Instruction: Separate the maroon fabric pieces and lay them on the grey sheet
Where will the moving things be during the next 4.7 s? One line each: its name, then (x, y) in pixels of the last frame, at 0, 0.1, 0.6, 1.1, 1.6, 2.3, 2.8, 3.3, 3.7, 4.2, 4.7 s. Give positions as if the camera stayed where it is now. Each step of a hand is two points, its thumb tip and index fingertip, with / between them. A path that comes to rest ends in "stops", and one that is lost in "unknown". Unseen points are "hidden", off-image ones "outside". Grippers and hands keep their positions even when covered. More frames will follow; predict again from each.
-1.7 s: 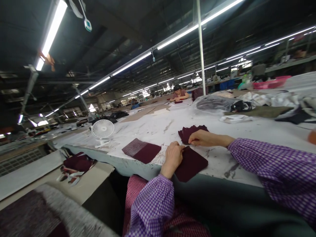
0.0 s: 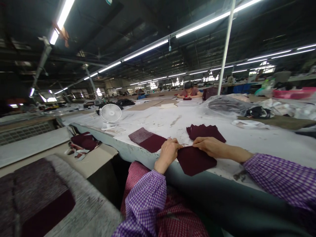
maroon fabric piece: (196, 160) (195, 160) (195, 161) (195, 161) (195, 159) (205, 131) stops
maroon fabric piece: (148, 140) (148, 140) (148, 140) (148, 140) (148, 140) (145, 137) (149, 138) (117, 142) (174, 141) (195, 160) (196, 163)
left hand: (179, 147)/(184, 149) (178, 147)/(183, 149) (175, 148)/(178, 150) (173, 148)/(175, 150) (162, 146)/(161, 144) (156, 143)/(158, 143) (149, 140)/(151, 140) (114, 141)/(115, 142) (169, 148)/(171, 147) (185, 147)/(186, 143) (187, 147)/(192, 148)
right hand: (201, 148)/(193, 151) (201, 147)/(190, 150) (194, 146)/(181, 150) (195, 144)/(179, 149) (188, 151)/(177, 146) (207, 118)/(204, 118) (159, 140)/(159, 143) (153, 144)/(153, 143) (170, 134)/(170, 135) (194, 150)/(186, 142) (200, 144)/(198, 147)

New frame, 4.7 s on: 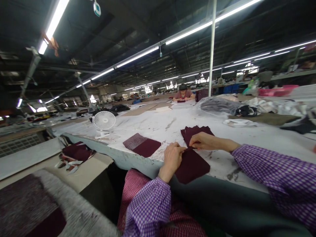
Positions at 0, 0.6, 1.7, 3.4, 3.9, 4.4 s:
maroon fabric piece: (192, 166) (192, 166) (186, 168) (188, 145) (198, 138) (197, 134)
left hand: (182, 150)/(187, 151) (181, 150)/(187, 150) (170, 152)/(174, 155) (155, 150)/(156, 149) (156, 147)/(153, 145) (149, 146)/(151, 146)
right hand: (195, 146)/(193, 149) (194, 147)/(194, 150) (193, 151)/(185, 156) (189, 136)/(189, 135) (192, 128)/(190, 127) (178, 137)/(174, 137)

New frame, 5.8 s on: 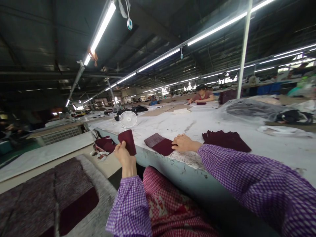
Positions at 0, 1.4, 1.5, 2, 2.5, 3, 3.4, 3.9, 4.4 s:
maroon fabric piece: (127, 142) (214, 173) (214, 173) (215, 173) (214, 174) (212, 174) stops
left hand: (125, 142)/(125, 142) (202, 155)/(206, 155) (202, 154)/(207, 155) (204, 154)/(209, 156) (203, 156)/(209, 158) (196, 157)/(199, 157) (193, 157)/(195, 159) (184, 155)/(185, 156) (180, 154)/(182, 156)
right hand: (173, 147)/(174, 147) (216, 151)/(214, 155) (217, 152)/(214, 155) (218, 153)/(216, 157) (220, 154)/(216, 157) (216, 157)/(210, 161) (215, 158)/(203, 160) (208, 156)/(194, 159) (204, 155)/(189, 159)

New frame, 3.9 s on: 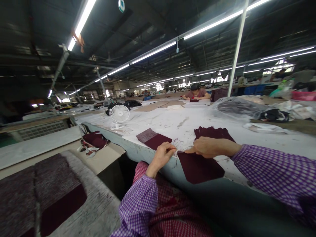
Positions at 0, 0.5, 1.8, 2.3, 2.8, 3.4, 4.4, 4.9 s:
maroon fabric piece: (200, 167) (200, 167) (212, 141) (216, 135) stops
right hand: (199, 151)/(186, 154) (195, 150)/(180, 153) (198, 132)/(193, 132) (178, 136)/(173, 134) (172, 136)/(168, 137) (166, 138)/(166, 137) (159, 141)/(162, 142) (158, 143)/(158, 142)

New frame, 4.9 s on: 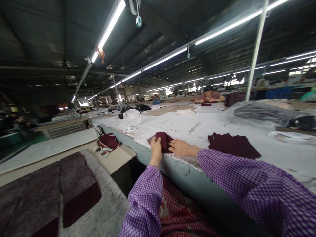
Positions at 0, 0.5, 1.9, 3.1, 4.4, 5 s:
maroon fabric piece: (162, 141) (147, 145) (214, 174) stops
left hand: (158, 136)/(157, 138) (146, 135)/(147, 138) (207, 154)/(208, 153) (209, 156)/(215, 159) (205, 157)/(211, 160) (196, 157)/(199, 160)
right hand: (169, 147)/(168, 146) (171, 138)/(170, 142) (215, 163)/(206, 148) (221, 158)/(215, 159) (222, 159)/(215, 162) (217, 158)/(204, 161)

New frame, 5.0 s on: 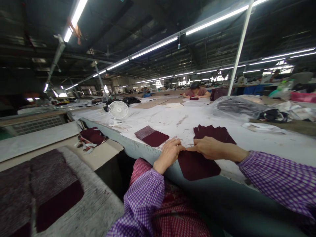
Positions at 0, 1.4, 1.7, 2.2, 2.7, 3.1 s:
maroon fabric piece: (198, 165) (197, 164) (197, 164) (198, 164) (211, 135) (214, 137)
left hand: (183, 149)/(186, 151) (175, 147)/(177, 150) (175, 148)/(176, 151) (168, 144)/(170, 142) (159, 138)/(152, 132) (163, 140)/(161, 139)
right hand: (202, 149)/(190, 152) (196, 148)/(181, 152) (197, 149)/(181, 153) (192, 151)/(179, 146) (211, 127)/(208, 125) (201, 129)/(196, 126)

